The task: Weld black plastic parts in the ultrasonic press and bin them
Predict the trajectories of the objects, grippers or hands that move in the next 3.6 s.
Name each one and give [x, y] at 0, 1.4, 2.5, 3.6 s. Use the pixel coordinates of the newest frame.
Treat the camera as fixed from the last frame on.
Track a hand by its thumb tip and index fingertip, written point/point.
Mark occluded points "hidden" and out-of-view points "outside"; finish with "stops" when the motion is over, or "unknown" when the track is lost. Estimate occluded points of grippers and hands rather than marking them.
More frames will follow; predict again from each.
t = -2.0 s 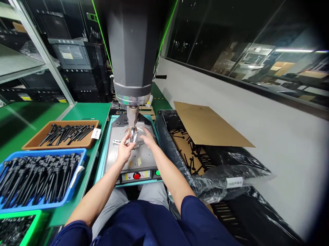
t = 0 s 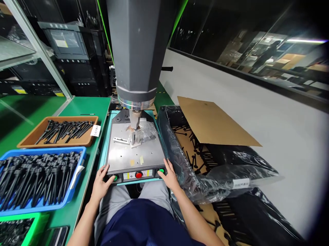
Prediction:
black plastic stem with round head: [134, 136] [139, 138] [137, 162] [27, 197]
left hand: [113, 175]/[109, 164] [139, 140]/[136, 138] [129, 134]/[122, 129] [45, 181]/[43, 177]
right hand: [161, 171]/[164, 158] [140, 133]/[141, 128] [139, 145]/[142, 144] [128, 165]/[129, 157]

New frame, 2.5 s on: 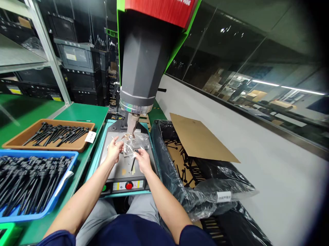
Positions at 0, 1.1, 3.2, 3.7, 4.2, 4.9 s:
black plastic stem with round head: [134, 162] [19, 192] hidden hidden hidden hidden
black plastic stem with round head: hidden hidden hidden [156, 198] [150, 206] [148, 191]
small black round cap: hidden hidden hidden [147, 186] [141, 187] [141, 172]
left hand: [125, 141]/[119, 136] [33, 182]/[32, 177] unknown
right hand: [134, 153]/[136, 152] [122, 171]/[123, 164] unknown

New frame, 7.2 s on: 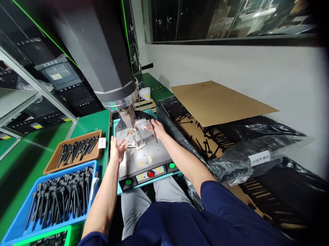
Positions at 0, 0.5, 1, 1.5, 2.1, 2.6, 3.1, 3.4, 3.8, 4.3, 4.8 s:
black plastic stem with round head: [155, 134] [154, 135] [149, 144] [143, 136] [137, 132] [136, 134] [137, 137] stops
left hand: [116, 137]/[113, 136] [134, 138]/[119, 131] [134, 137]/[127, 131] [134, 137]/[129, 132] [129, 134]/[125, 129] [131, 135]/[126, 130] [134, 138]/[127, 130] [131, 143]/[120, 134] [120, 175]/[109, 169] [126, 182]/[120, 175] [131, 157]/[130, 151]
right hand: [151, 118]/[149, 121] [151, 122]/[150, 123] [146, 141]/[145, 138] [141, 138]/[139, 132] [133, 132]/[133, 126] [133, 132]/[132, 128] [140, 141]/[139, 133] [148, 147]/[146, 140] [170, 158]/[172, 148] [174, 166]/[176, 153] [173, 166]/[176, 154]

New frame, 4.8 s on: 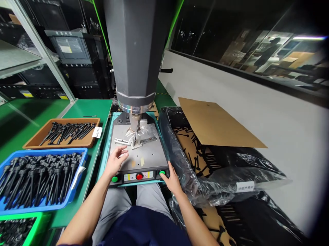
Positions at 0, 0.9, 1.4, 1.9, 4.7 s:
black plastic stem with round head: [136, 137] [139, 135] [139, 131] [141, 154] hidden
left hand: [127, 154]/[126, 147] [137, 138]/[134, 135] [136, 139]/[135, 135] [136, 146]/[133, 139] outside
right hand: [163, 173]/[168, 161] [139, 135]/[139, 135] [135, 131]/[135, 128] [142, 143]/[142, 142] unknown

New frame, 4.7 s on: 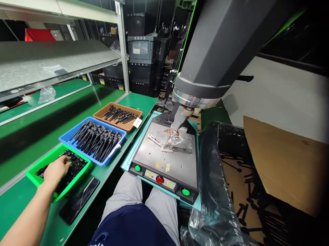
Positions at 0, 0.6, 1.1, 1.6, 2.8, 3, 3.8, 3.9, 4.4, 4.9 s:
black plastic stem with round head: hidden hidden outside [154, 175] [179, 150] [180, 145] [184, 135] [183, 133] [177, 134] [174, 137]
small black round cap: [68, 160] [120, 159] [151, 161] [151, 168] hidden hidden hidden hidden hidden hidden
left hand: [71, 161]/[70, 161] [118, 159]/[117, 158] [150, 164]/[149, 160] [148, 170]/[148, 166] [168, 148]/[168, 137] [170, 138]/[167, 134] [175, 138]/[171, 125] [175, 136]/[170, 124] [174, 135]/[169, 123] [174, 139]/[170, 125]

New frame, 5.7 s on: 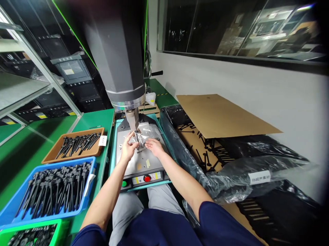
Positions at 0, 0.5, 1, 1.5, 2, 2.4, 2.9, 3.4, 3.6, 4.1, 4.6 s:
black plastic stem with round head: [138, 138] [138, 138] [138, 138] [138, 138] [138, 138] [138, 138] [137, 139] [140, 143] [142, 152] [139, 167] [118, 175]
clear plastic film: [144, 135] [145, 136] [145, 136] [145, 136] [145, 136] [145, 139] [142, 140] [137, 140] [138, 140] [139, 143] [139, 143]
left hand: [139, 144]/[134, 133] [132, 157]/[128, 148] [123, 183]/[117, 173] [119, 180]/[114, 173] [140, 157]/[138, 148] [139, 143]/[138, 142] [138, 143]/[137, 141] [136, 145]/[129, 136] [136, 148]/[130, 139] [134, 165]/[129, 155] [125, 180]/[126, 177]
right hand: [148, 143]/[149, 141] [156, 146]/[157, 143] [171, 173]/[172, 162] [171, 174]/[173, 162] [173, 168]/[172, 163] [147, 151]/[146, 147] [138, 138]/[139, 132] [137, 137]/[138, 134] [140, 143]/[143, 143] [138, 163]/[143, 156] [120, 173]/[120, 160]

